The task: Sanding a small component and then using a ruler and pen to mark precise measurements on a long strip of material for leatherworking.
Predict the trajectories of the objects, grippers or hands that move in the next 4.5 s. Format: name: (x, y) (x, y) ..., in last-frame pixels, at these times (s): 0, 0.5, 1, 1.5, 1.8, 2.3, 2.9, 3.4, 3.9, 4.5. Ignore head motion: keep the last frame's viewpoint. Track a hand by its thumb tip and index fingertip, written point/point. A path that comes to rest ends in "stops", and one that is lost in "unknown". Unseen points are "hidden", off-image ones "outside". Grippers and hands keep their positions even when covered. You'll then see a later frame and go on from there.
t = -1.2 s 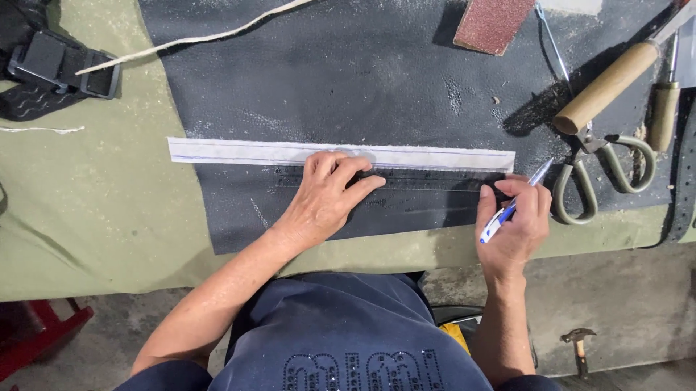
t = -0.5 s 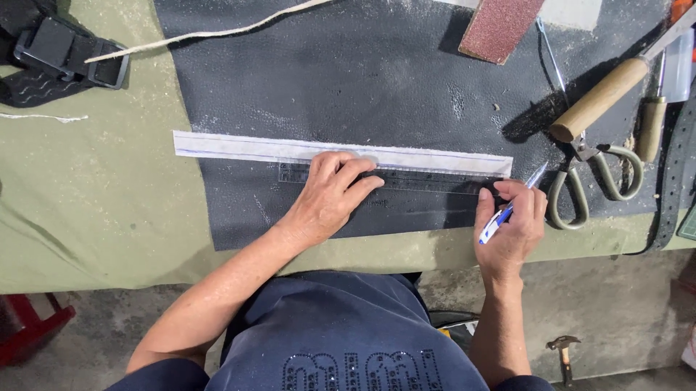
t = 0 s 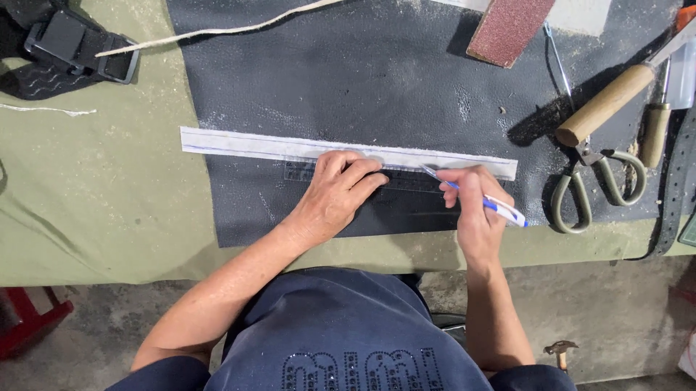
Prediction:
blue and white ballpoint pen: (476, 197) (462, 189) (489, 194) (507, 197) (561, 208) (568, 218) (538, 209) (521, 203) (552, 208) (568, 205)
clear plastic ruler: (395, 176) (394, 177) (396, 178) (395, 179) (397, 180) (402, 179) (414, 180) stops
left hand: (373, 179)/(379, 181) (374, 181)/(378, 181) (376, 183)/(380, 181) (377, 183)/(381, 180) (374, 179)/(386, 177) (412, 181)/(434, 187) (436, 188)/(441, 189) stops
right hand: (471, 174)/(441, 175) (437, 163)/(425, 172) (465, 164)/(452, 176) (482, 167)/(468, 177) (541, 177)/(522, 180) (547, 193)/(542, 193) (514, 186)/(517, 188) (491, 181)/(494, 182) (523, 182)/(523, 184) (540, 182)/(540, 187)

